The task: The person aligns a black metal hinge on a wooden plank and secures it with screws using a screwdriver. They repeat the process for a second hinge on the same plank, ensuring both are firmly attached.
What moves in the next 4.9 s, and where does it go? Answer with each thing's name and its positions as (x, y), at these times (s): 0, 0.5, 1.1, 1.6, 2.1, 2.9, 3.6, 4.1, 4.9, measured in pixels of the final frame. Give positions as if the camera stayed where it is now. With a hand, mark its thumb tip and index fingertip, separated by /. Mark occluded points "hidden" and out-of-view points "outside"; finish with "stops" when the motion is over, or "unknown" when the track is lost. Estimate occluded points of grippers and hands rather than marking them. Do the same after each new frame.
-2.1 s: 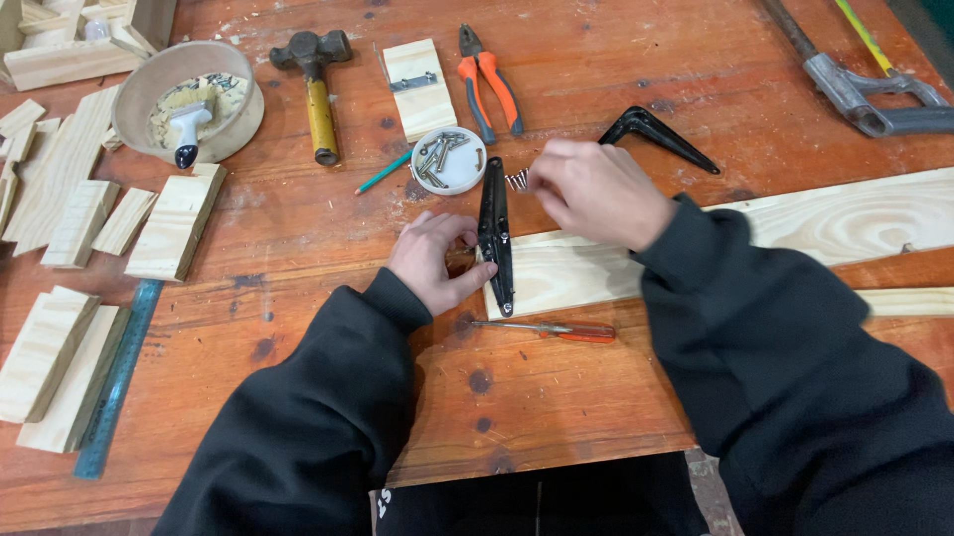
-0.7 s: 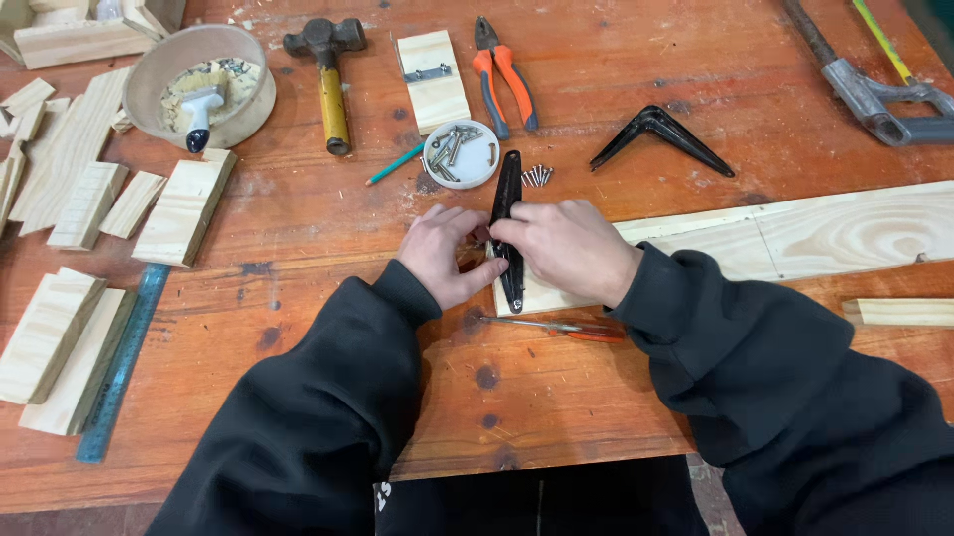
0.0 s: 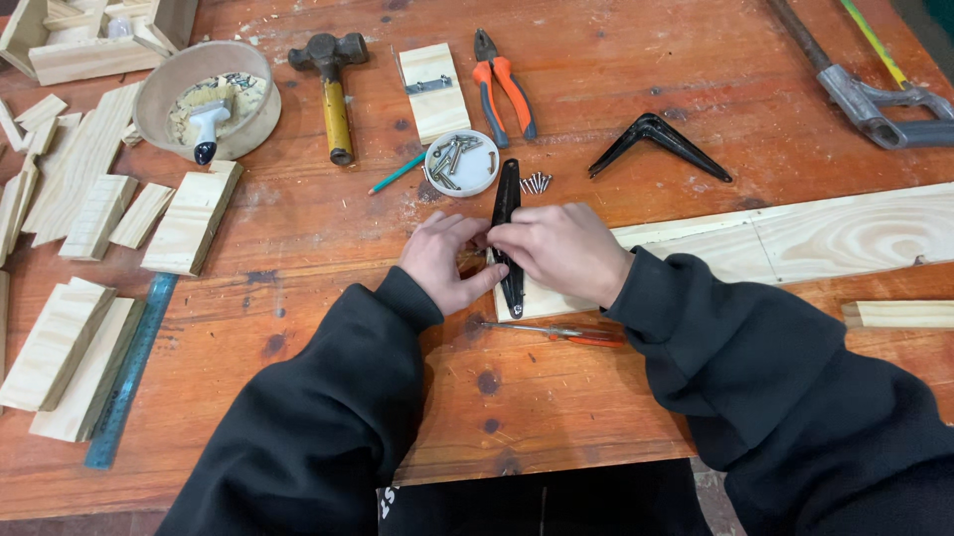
left hand: (501, 272)/(489, 235) (504, 270)/(487, 232) (501, 268)/(480, 247) (494, 260)/(487, 254) stops
right hand: (504, 244)/(497, 246) (502, 248)/(505, 252) (504, 248)/(512, 248) (501, 248)/(506, 252) (505, 253)/(502, 253) (507, 247)/(506, 251) (508, 249)/(513, 253) (504, 251)/(505, 252) (517, 259)/(530, 257)

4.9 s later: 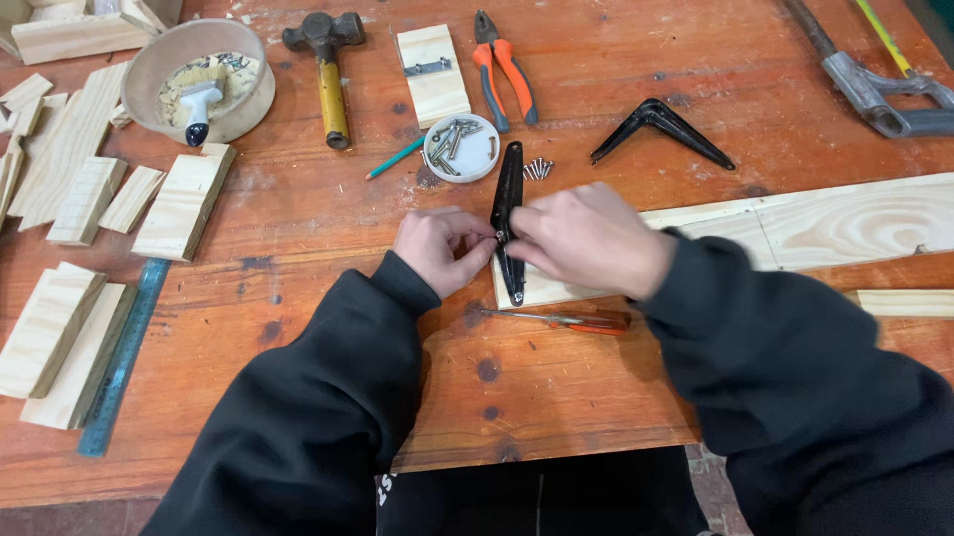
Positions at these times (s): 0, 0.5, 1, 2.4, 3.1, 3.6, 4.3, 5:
orange-handled screwdriver: (566, 320) (548, 316) (529, 179) (521, 174) (514, 173) (505, 180) stops
right hand: (517, 244)/(531, 242) (592, 314)/(601, 317) (545, 167)/(540, 129) (510, 176)/(539, 154) (501, 173)/(521, 146) (494, 184)/(489, 154) (500, 185)/(487, 137) (494, 177)/(510, 141)

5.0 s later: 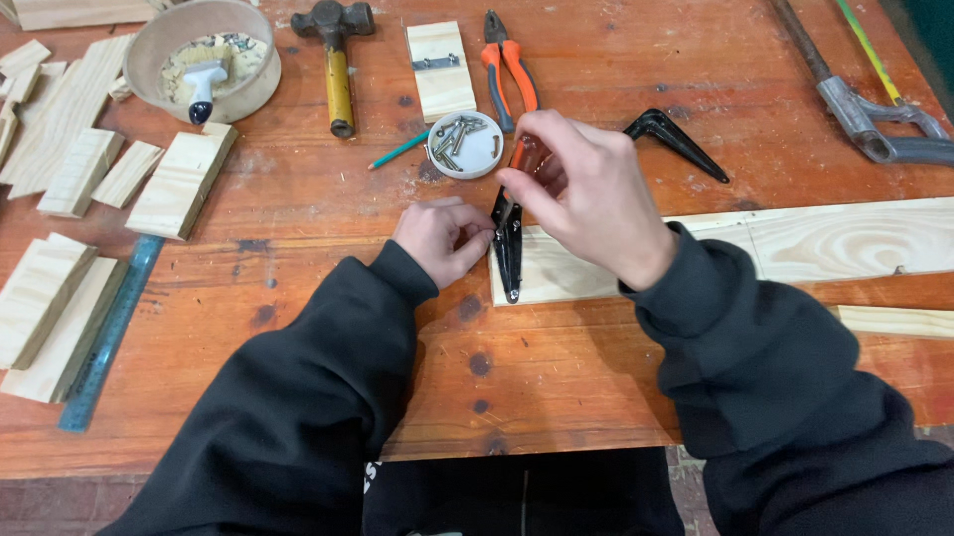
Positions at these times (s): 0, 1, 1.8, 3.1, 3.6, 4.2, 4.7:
orange-handled screwdriver: (511, 176) (518, 180) (579, 180) (566, 326) stops
long wide wooden plank: (754, 246) (754, 246) (754, 246) (599, 261) (561, 276) (557, 256) (574, 249)
black metal bracket: (507, 229) (507, 229) (506, 223) (333, 208) (265, 182) (310, 218) (310, 218)
small silver screw: (496, 235) (497, 234) (304, 228) stops
left hand: (485, 237)/(491, 234) (482, 235)/(489, 231) (511, 243)/(492, 214) (335, 224)/(329, 216) (365, 205)/(354, 188) (541, 252)/(529, 229) (543, 250)/(535, 226)
right hand: (500, 173)/(519, 139) (508, 178)/(510, 136) (576, 185)/(612, 165) (616, 297)/(621, 256) (605, 288)/(613, 210) (682, 148)/(706, 121) (727, 168)/(726, 168)

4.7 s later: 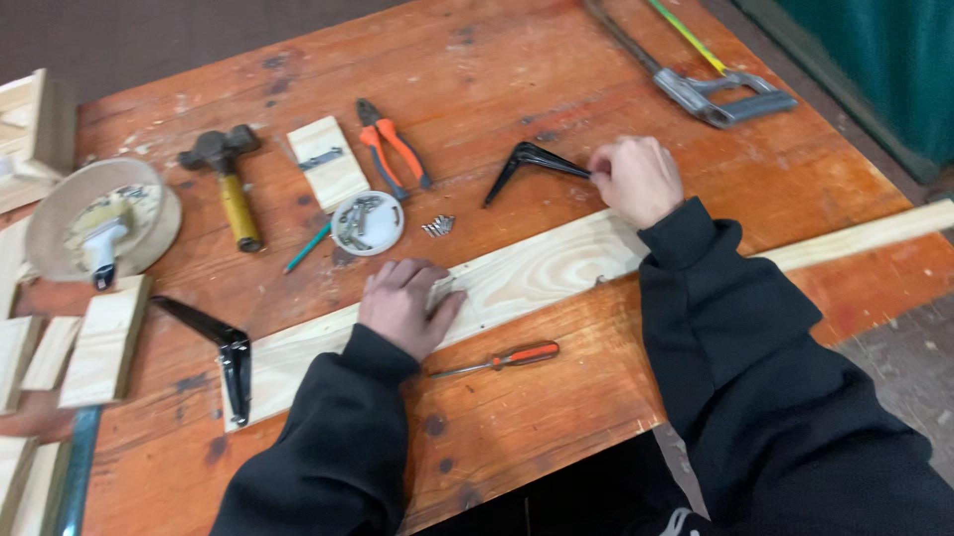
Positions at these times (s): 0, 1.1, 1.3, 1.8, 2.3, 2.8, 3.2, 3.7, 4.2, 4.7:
black metal bracket: (526, 152) (451, 263) (458, 263) (448, 271) stops
left hand: (459, 299)/(446, 279) (483, 339)/(424, 231) (484, 346)/(426, 230) (469, 347)/(422, 236) (468, 346)/(424, 241) (469, 346)/(428, 248) (466, 348)/(426, 248) (469, 346)/(424, 245) (427, 303)/(422, 268) (424, 301)/(420, 281)
right hand: (598, 173)/(598, 173) (461, 265)/(457, 249) (461, 249)/(458, 250) (461, 261)/(450, 256) (460, 260)/(449, 254) (462, 260)/(452, 255) (461, 262)/(452, 255) (462, 263)/(451, 257) (472, 250)/(456, 239) (464, 239)/(450, 223)

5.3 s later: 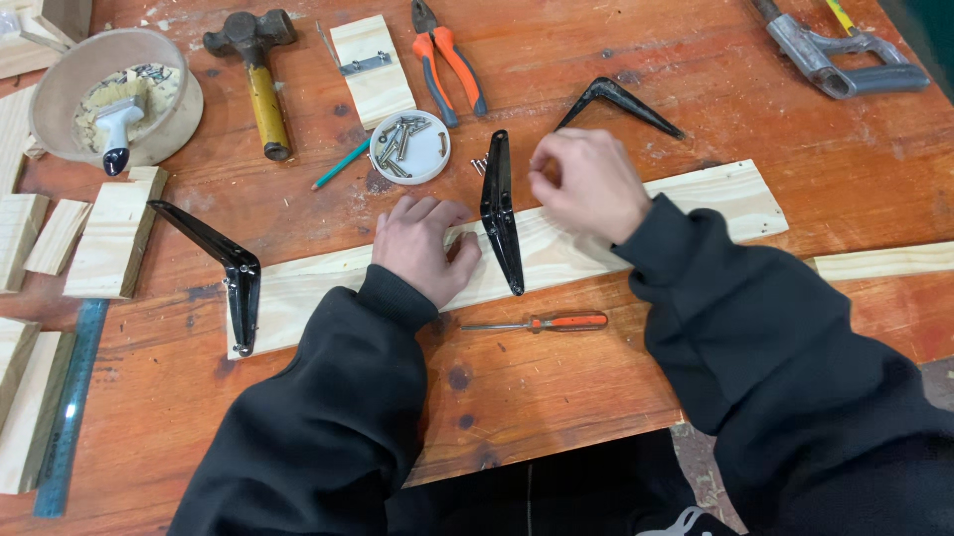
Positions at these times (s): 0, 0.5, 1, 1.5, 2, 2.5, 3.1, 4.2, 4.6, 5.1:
orange-handled screwdriver: (540, 323) (540, 323) (540, 323) (540, 323) (540, 323) (540, 323) (540, 323) (540, 323) (542, 324) (565, 203)
small silver screw: hidden (525, 213) (506, 213) stops
left hand: (470, 241)/(465, 222) (472, 241)/(467, 220) (472, 241)/(467, 221) (511, 257)/(476, 206) (525, 258)/(479, 209) (522, 260)/(477, 209) (519, 254)/(477, 201) stops
right hand: (532, 177)/(540, 174) (536, 218)/(529, 213) (514, 213)/(508, 214) (515, 213)/(510, 212) (519, 214)/(511, 212) (514, 217)/(511, 215) (515, 220)/(509, 218) (514, 217)/(523, 213) (581, 343)/(596, 309) (570, 198)/(565, 177)

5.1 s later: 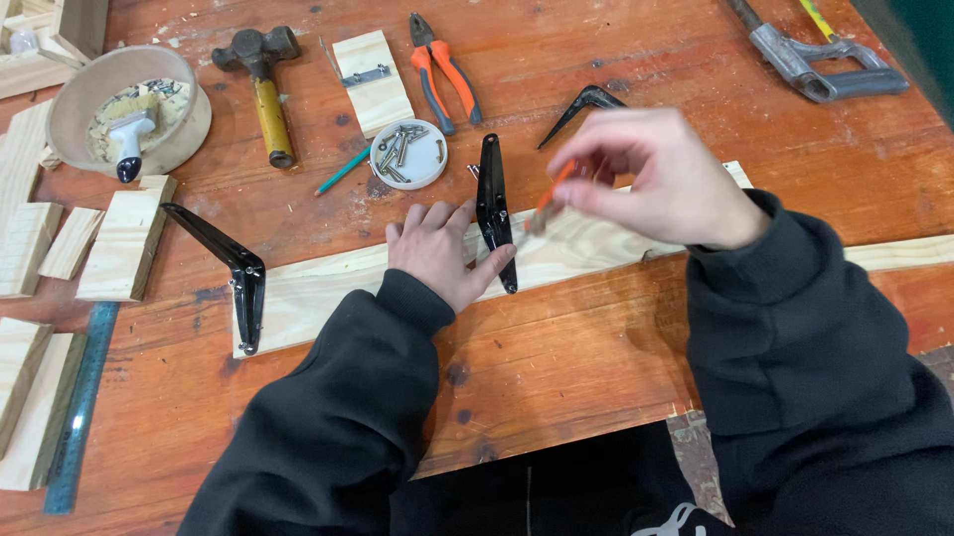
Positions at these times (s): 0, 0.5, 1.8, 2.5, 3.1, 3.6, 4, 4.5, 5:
orange-handled screwdriver: (552, 199) (549, 160) (513, 148) (518, 147) (517, 147) (516, 148) (508, 158) (505, 154) (505, 147)
right hand: (555, 194)/(550, 174) (544, 147)/(553, 135) (488, 141)/(497, 121) (527, 142)/(514, 102) (498, 146)/(506, 111) (493, 159)/(526, 137) (527, 143)/(493, 115) (507, 143)/(491, 113) (495, 138)/(494, 115)

